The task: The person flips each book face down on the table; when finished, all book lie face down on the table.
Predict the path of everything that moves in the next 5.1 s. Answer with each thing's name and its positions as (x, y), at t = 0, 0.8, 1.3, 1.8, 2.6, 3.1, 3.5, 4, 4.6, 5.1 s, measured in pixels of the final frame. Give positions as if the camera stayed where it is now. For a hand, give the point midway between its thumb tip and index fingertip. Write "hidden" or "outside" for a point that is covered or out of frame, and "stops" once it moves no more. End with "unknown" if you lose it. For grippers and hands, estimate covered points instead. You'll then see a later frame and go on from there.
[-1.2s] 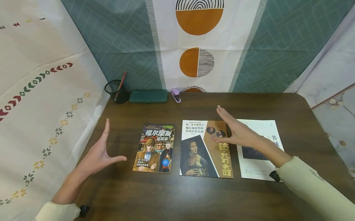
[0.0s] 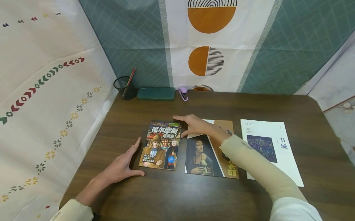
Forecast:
small black Sherlock Holmes book: (161, 145) (161, 145) (161, 139) (158, 138) (156, 131) (155, 121) (157, 121) (161, 125) (163, 130) (163, 132)
left hand: (141, 155) (146, 156) (142, 151) (141, 152) (136, 141) (129, 133) (128, 133) (138, 142) (142, 149) (144, 152)
right hand: (175, 127) (174, 130) (173, 130) (172, 128) (174, 122) (176, 114) (178, 106) (177, 102) (173, 105) (172, 108)

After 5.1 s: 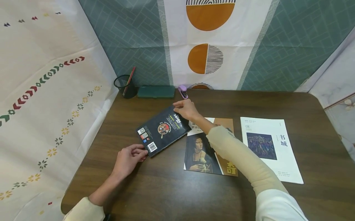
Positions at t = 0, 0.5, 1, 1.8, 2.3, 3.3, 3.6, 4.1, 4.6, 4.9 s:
small black Sherlock Holmes book: (163, 130) (164, 131) (164, 131) (164, 131) (164, 132) (162, 135) (162, 137) (163, 139) (163, 142) (163, 143)
left hand: (144, 150) (140, 147) (134, 133) (141, 133) (141, 134) (141, 147) (142, 151) (144, 155) (144, 159) (144, 160)
right hand: (172, 106) (173, 104) (176, 109) (185, 126) (184, 125) (178, 119) (178, 120) stops

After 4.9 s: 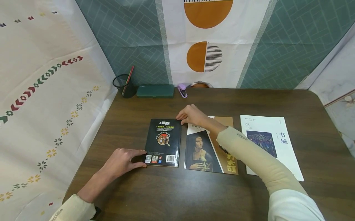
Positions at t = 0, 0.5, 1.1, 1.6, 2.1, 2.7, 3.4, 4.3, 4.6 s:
gold and white Da Vinci art book: (211, 145) (211, 145) (211, 145) (211, 145) (211, 145) (211, 145) (211, 145) (212, 138) (213, 136)
left hand: (144, 160) (144, 159) (137, 144) (152, 126) (180, 136) (193, 155) (194, 157) (193, 150) (193, 146)
right hand: (177, 121) (177, 121) (179, 116) (199, 116) (216, 120) (227, 124) (228, 126) (228, 131) (228, 129)

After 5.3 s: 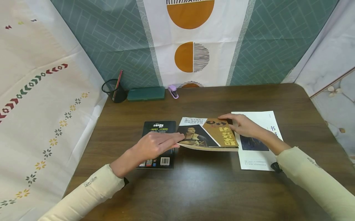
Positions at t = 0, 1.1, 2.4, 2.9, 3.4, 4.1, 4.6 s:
gold and white Da Vinci art book: (206, 133) (203, 118) (199, 115) (198, 122) (197, 127) (196, 130) (195, 131)
left hand: (180, 143) (169, 126) (162, 129) (166, 142) (171, 152) (176, 158) (179, 160)
right hand: (222, 122) (230, 117) (231, 103) (224, 99) (215, 96) (204, 98) (201, 99)

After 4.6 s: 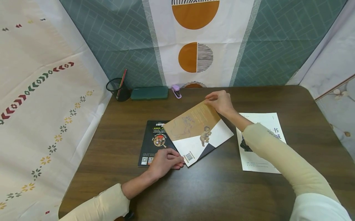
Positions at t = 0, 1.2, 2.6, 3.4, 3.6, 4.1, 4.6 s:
gold and white Da Vinci art book: (198, 131) (198, 132) (198, 133) (198, 136) (198, 137) (199, 137) (202, 139)
left hand: (181, 159) (165, 133) (172, 133) (171, 141) (173, 142) (175, 146) (179, 152)
right hand: (204, 99) (208, 112) (221, 129) (221, 125) (221, 125) (221, 123) (220, 122)

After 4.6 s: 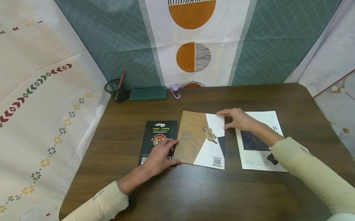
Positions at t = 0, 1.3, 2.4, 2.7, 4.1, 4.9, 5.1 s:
left hand: (178, 152) (180, 158) (181, 159) (181, 158) (244, 151) (248, 157) (248, 158)
right hand: (219, 121) (219, 122) (219, 121) (219, 121) (268, 113) stops

